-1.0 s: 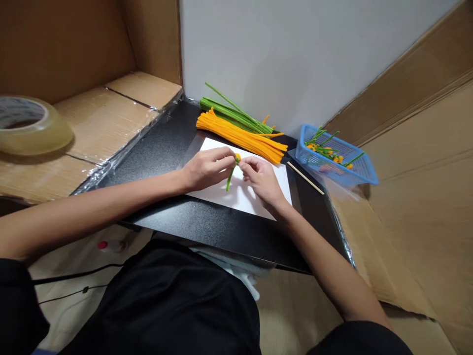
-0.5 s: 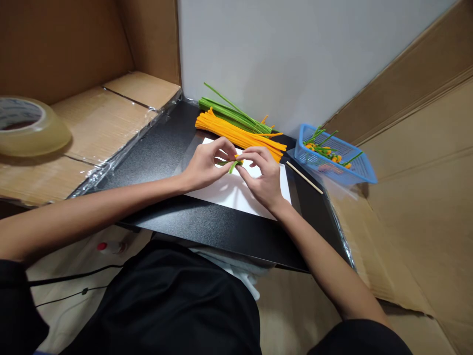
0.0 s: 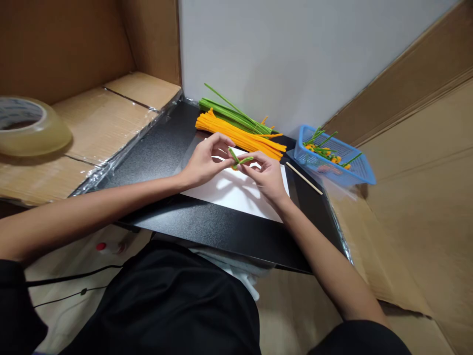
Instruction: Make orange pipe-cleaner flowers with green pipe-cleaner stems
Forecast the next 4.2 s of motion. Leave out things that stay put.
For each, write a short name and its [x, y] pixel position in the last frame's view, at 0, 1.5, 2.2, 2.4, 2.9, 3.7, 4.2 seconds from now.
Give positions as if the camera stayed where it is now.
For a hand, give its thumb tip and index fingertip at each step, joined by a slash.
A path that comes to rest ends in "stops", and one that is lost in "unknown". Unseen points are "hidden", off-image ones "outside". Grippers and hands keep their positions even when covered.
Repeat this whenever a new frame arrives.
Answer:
orange pipe-cleaner flower with green stem: [238, 163] [240, 178] [242, 162] [243, 164] [243, 168] [243, 176] [239, 173]
left hand: [240, 162]/[232, 147] [239, 167]/[230, 154] [239, 169]/[237, 165] [237, 167]/[235, 165] [237, 169]/[237, 166] [240, 172]/[240, 159] [239, 173]/[231, 155]
right hand: [236, 167]/[237, 159] [236, 174]/[236, 177] [241, 165]/[240, 164] [239, 167]/[239, 165] [239, 166]/[238, 169] [240, 176]/[237, 178] [239, 177]/[233, 181]

